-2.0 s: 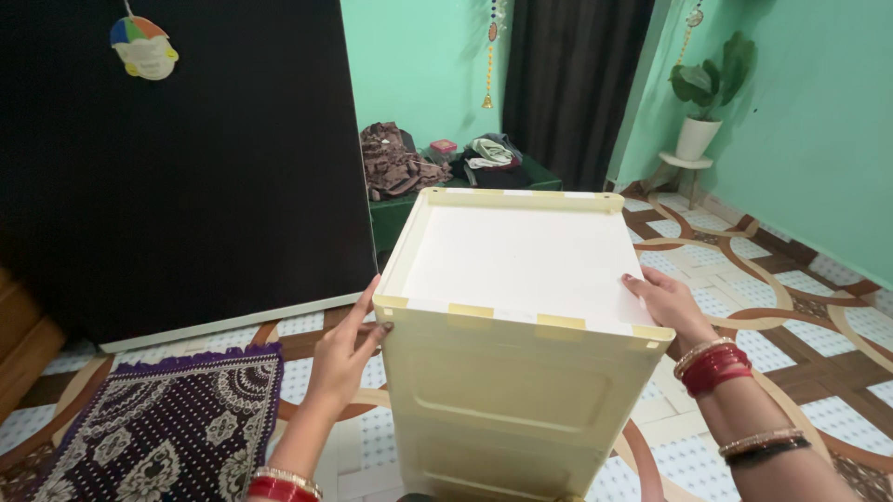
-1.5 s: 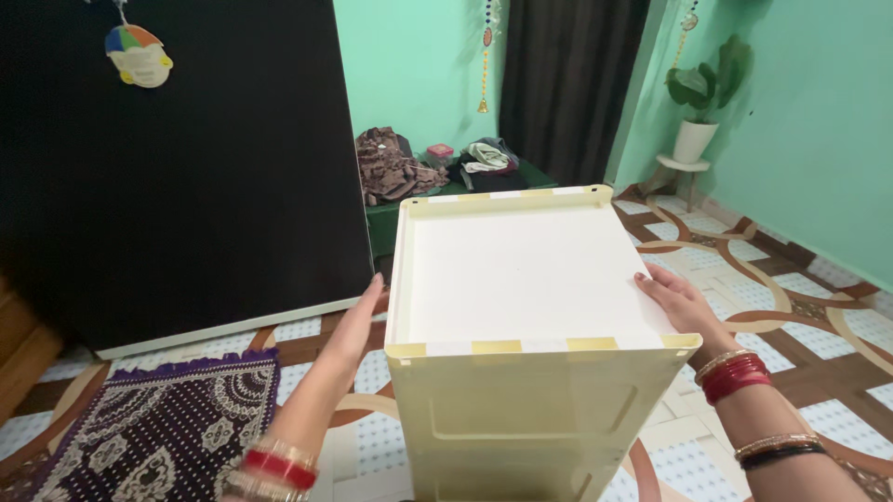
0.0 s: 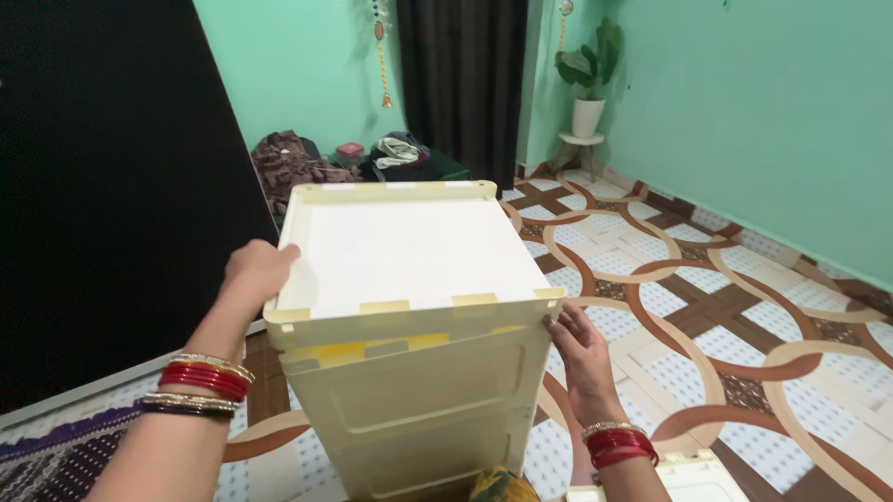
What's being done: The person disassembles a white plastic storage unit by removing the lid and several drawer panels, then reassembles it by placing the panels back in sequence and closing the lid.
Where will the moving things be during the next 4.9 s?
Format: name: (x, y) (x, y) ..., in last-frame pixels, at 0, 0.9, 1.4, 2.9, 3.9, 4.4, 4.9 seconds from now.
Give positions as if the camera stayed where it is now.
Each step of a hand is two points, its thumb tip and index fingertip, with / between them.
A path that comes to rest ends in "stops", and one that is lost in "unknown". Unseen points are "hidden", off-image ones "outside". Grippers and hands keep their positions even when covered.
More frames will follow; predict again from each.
white plastic lid with raised edges: (407, 258) (538, 181) (735, 271) (687, 486) (640, 445) stops
cream plastic storage unit: (419, 404) (419, 404) (419, 404) (419, 404) (419, 404) (422, 360) (419, 360)
left hand: (293, 253)/(280, 273) (406, 217)/(408, 229) (640, 280)/(593, 269) (617, 433)/(585, 409) (623, 354)/(615, 316) (353, 316)/(269, 309) (347, 315)/(252, 304)
right hand: (553, 323)/(552, 300) (562, 278)/(558, 264) (661, 376)/(704, 372) outside (599, 306)/(582, 266) (531, 340)/(513, 304) (505, 353)/(520, 326)

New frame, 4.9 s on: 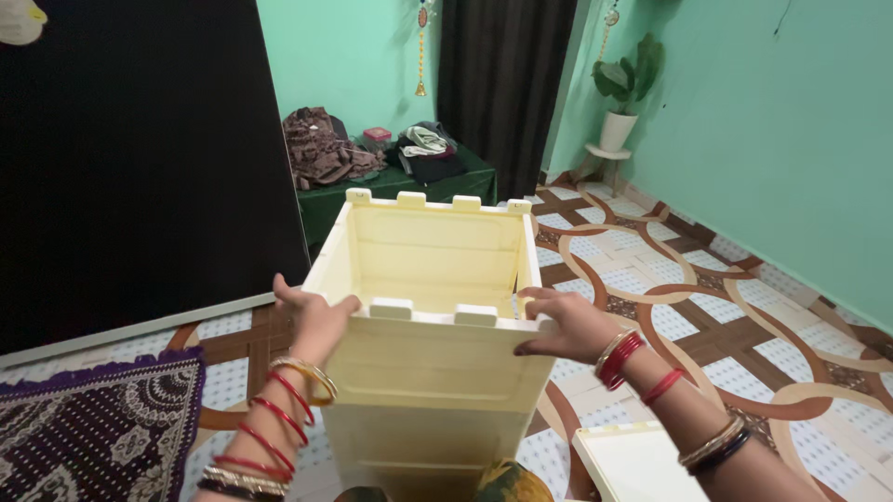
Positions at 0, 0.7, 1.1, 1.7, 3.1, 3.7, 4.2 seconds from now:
cream plastic storage unit: (435, 349) (397, 322) (395, 334) (406, 331) (429, 289) (413, 316) (413, 316)
ribbed white drawer panel with handle: (491, 327) (491, 327) (491, 327) (491, 327) (449, 357) (571, 321) (698, 435)
left hand: (361, 296)/(269, 273) (300, 230)/(259, 226) (400, 296)/(321, 308) (402, 327)/(318, 297) (353, 298)/(336, 262) (364, 287)/(347, 237) (509, 352)/(522, 319)
right hand: (519, 354)/(536, 329) (384, 377)/(420, 345) (465, 288)/(461, 282) (527, 251)/(534, 234) (510, 365)/(506, 356) (655, 355)/(651, 345) outside/(729, 491)

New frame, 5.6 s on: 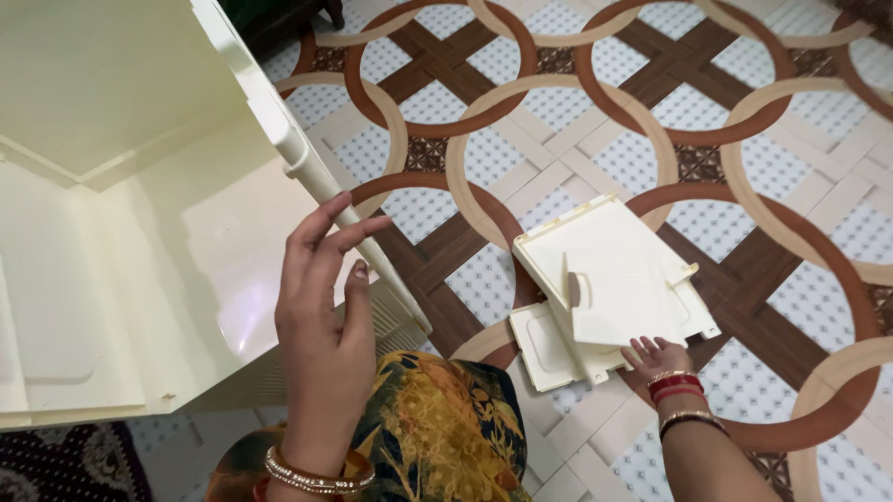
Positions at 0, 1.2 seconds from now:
cream plastic storage unit: (154, 265) (267, 219)
left hand: (355, 273)/(382, 222) (182, 205)/(93, 155)
right hand: (663, 330)/(650, 328) (411, 101)/(397, 34)

